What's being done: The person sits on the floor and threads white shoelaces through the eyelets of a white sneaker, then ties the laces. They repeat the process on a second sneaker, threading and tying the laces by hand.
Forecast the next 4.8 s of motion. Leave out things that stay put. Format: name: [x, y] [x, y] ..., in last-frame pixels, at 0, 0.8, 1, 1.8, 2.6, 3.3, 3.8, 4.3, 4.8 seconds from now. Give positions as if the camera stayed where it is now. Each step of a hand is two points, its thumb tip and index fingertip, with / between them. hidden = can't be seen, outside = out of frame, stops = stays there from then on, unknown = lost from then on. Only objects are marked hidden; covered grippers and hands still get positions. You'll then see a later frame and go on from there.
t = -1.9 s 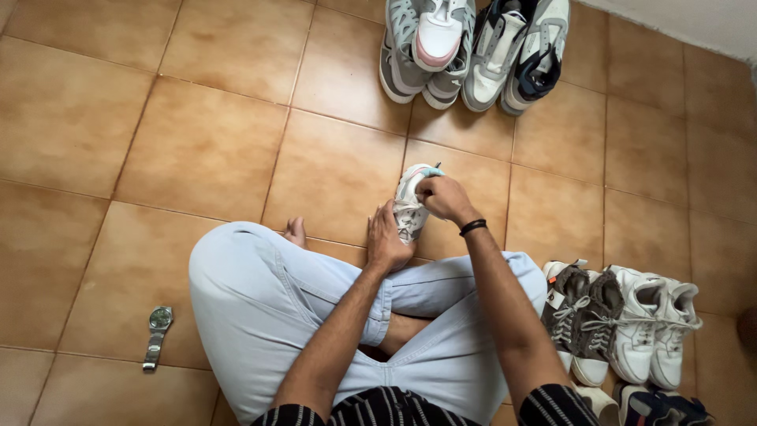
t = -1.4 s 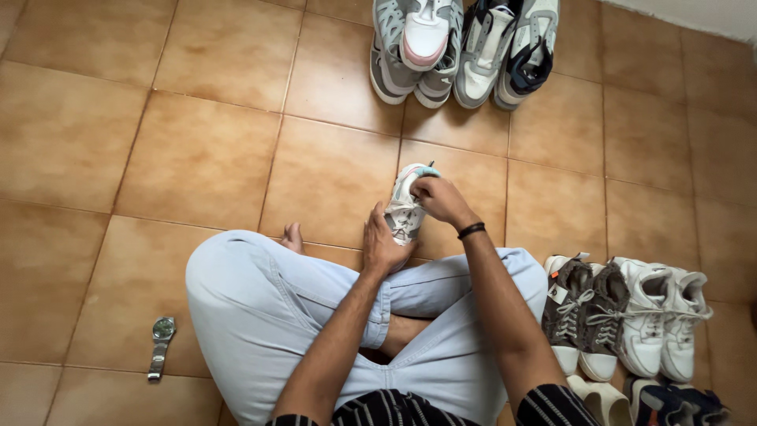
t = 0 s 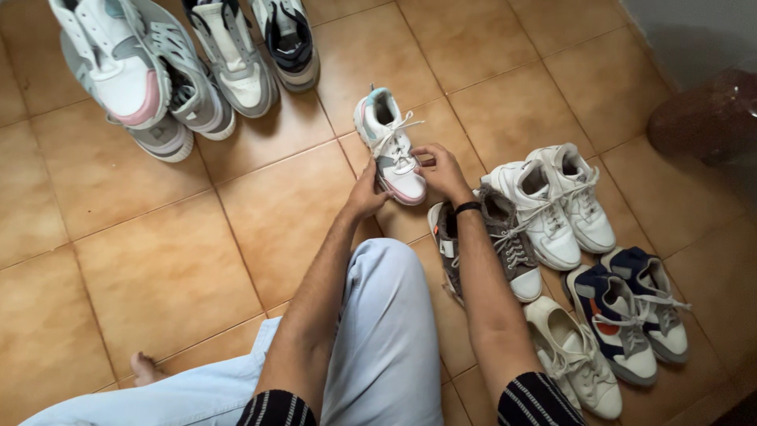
white and pink sneaker with tied laces: [392, 147] [406, 145] [409, 144] [411, 135] [397, 153] stops
white and pink sneaker with open eyelets: [115, 59] [115, 59] [115, 59] [115, 59] [115, 59] [103, 49] [140, 148] [209, 256] [205, 280]
left hand: [394, 194]/[373, 151] [406, 199]/[386, 153] [406, 201]/[388, 152] [368, 210]/[352, 183] [192, 214]/[168, 195] [180, 191]/[170, 177] [152, 195]/[156, 176] [232, 268]/[212, 243] [230, 294]/[196, 280]
right hand: [415, 171]/[412, 152] [427, 175]/[430, 144] [428, 174]/[432, 144] [405, 174]/[438, 137] [216, 179]/[225, 142] [146, 101]/[158, 108] [205, 204]/[198, 207] [246, 296]/[261, 294] [254, 315]/[264, 300]

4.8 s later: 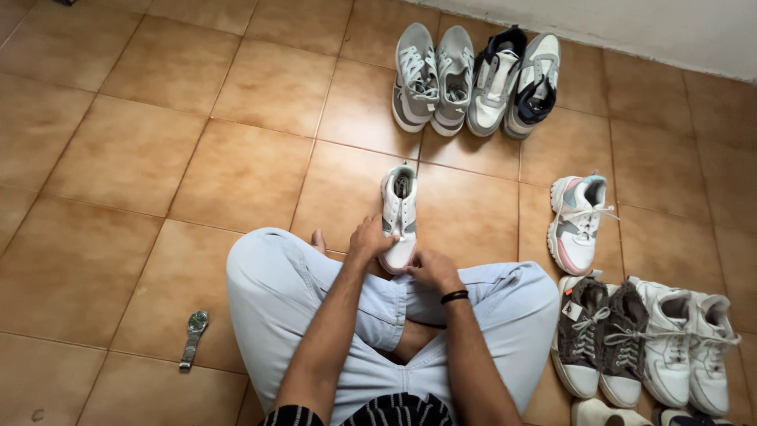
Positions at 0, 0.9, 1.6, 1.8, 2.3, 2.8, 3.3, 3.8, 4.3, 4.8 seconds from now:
white shoelace: hidden hidden [420, 239] [420, 233] [441, 224] [459, 228] [451, 225] [443, 223] [446, 239] [447, 228]
left hand: [398, 239]/[379, 215] [400, 211]/[383, 186] [419, 236]/[418, 229] [417, 236]/[416, 226] [411, 231]/[409, 228] [417, 241]/[416, 237] [405, 234]/[401, 233] [378, 215]/[376, 216] [396, 233]/[397, 232] [378, 224]/[379, 226]
right hand: [405, 265]/[414, 260] [405, 183]/[406, 180] [424, 240]/[427, 235] [427, 235]/[428, 233] [475, 217]/[471, 219] [433, 230]/[430, 227] [478, 218]/[479, 222] [477, 220]/[481, 223] [431, 230]/[429, 233] [470, 227]/[474, 226]

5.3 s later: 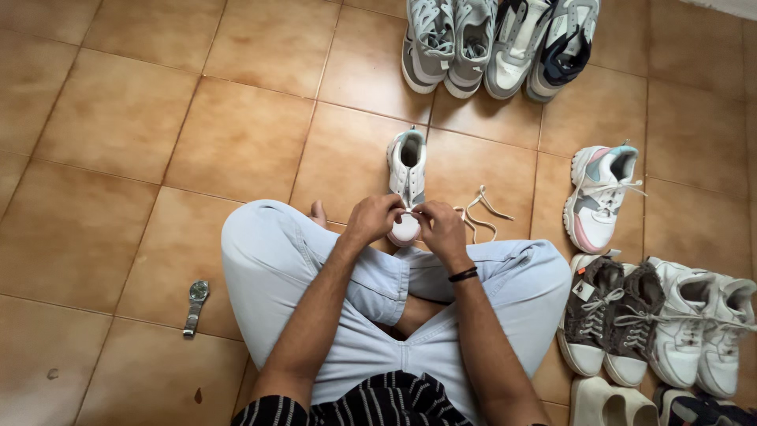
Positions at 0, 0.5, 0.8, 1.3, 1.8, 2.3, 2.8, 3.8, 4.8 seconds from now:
left hand: [400, 209]/[401, 207] [399, 207]/[397, 206] [402, 206]/[386, 190] [398, 204]/[384, 193] [397, 207]/[385, 195] [396, 206]/[385, 195] [397, 207]/[386, 196] [398, 208]/[387, 196] [386, 206]/[381, 205]
right hand: [414, 214]/[418, 212] [408, 207]/[410, 204] [410, 194]/[410, 192] [405, 200]/[405, 198] [405, 200]/[403, 197] [405, 200]/[401, 196] [405, 201]/[404, 197] stops

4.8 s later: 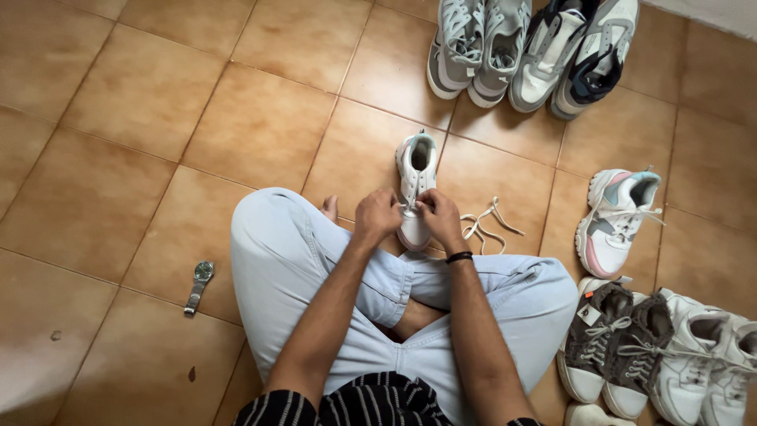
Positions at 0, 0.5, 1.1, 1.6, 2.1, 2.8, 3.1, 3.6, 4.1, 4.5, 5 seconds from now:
white and pink sneaker with open eyelets: [415, 188] [414, 190] [421, 187] [420, 185] [424, 186] [419, 188] [419, 189] [430, 190] stops
white shoelace: [478, 224] [476, 225] [482, 224] [483, 220] [483, 219] [480, 218] [483, 219] [429, 206] stops
left hand: [398, 203]/[393, 202] [393, 191]/[385, 193] [400, 200]/[393, 198] [415, 201]/[407, 194] [397, 193]/[393, 189] [408, 193]/[397, 190] [409, 194]/[397, 193] [405, 194]/[397, 195] [407, 202]/[403, 200] [422, 204]/[414, 200] [420, 203]/[411, 199]
right hand: [419, 202]/[421, 199] [423, 197]/[423, 204] [422, 202]/[434, 206] [427, 202]/[434, 203] [427, 207]/[430, 205] [424, 203]/[433, 208] [419, 205]/[428, 206] [433, 204]/[440, 207] stops

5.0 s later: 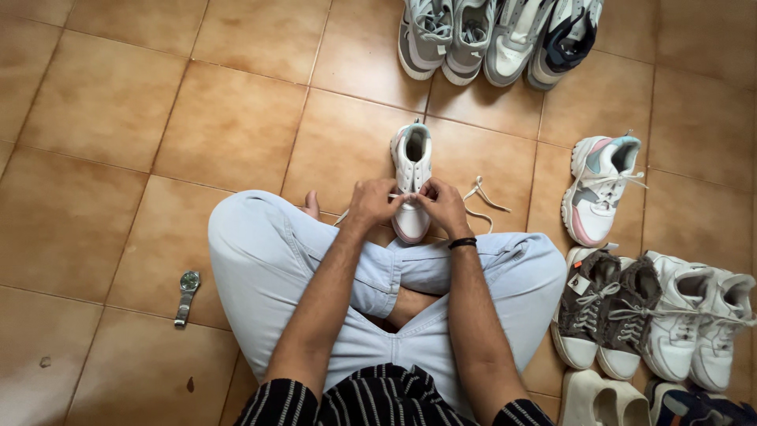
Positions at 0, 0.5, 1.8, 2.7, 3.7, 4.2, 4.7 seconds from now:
white and pink sneaker with open eyelets: [412, 181] [410, 180] [411, 178] [420, 197] stops
white shoelace: [410, 196] [409, 195] [409, 195] [407, 218] [481, 249] [498, 247] [488, 225]
left hand: [401, 194]/[393, 191] [386, 183]/[379, 184] [397, 193]/[389, 194] [391, 217]/[387, 226] [469, 238]/[478, 226] [474, 211]/[482, 201] [477, 207]/[479, 203]
right hand: [412, 196]/[424, 196] [413, 194]/[423, 195] [418, 195]/[427, 195] [415, 210]/[420, 215] [523, 252]/[503, 259] [606, 282]/[557, 270] [610, 235]/[528, 232]

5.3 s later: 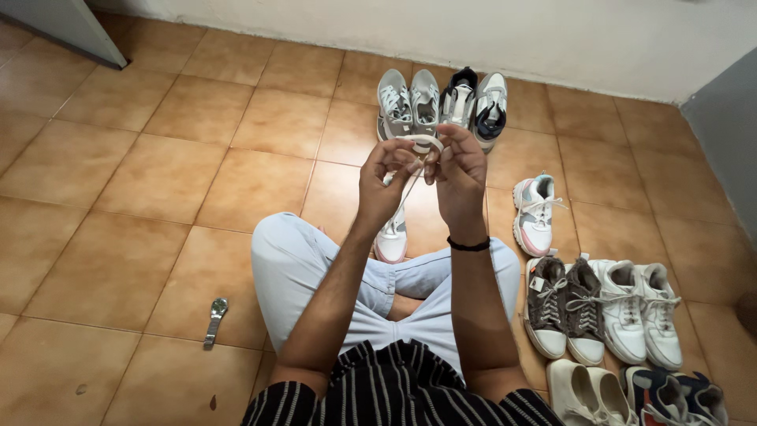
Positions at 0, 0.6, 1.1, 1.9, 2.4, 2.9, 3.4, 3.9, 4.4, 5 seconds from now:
white shoelace: [421, 154] [416, 154] [417, 140] [386, 180] [326, 200] [344, 208] [345, 224] [344, 231] stops
left hand: [417, 164]/[410, 145] [411, 161]/[404, 144] [414, 157]/[408, 146] [393, 158]/[393, 154] [222, 146]/[217, 130] [379, 209]/[379, 206] [381, 226]/[380, 222] [385, 228]/[386, 226] stops
right hand: [448, 149]/[440, 129] [436, 151]/[431, 130] [440, 145]/[437, 115] [402, 164]/[407, 152] [411, 212]/[417, 210] [387, 221]/[402, 206] [391, 227]/[395, 211] [394, 230]/[396, 215] [396, 233]/[396, 221] [397, 235]/[399, 226]

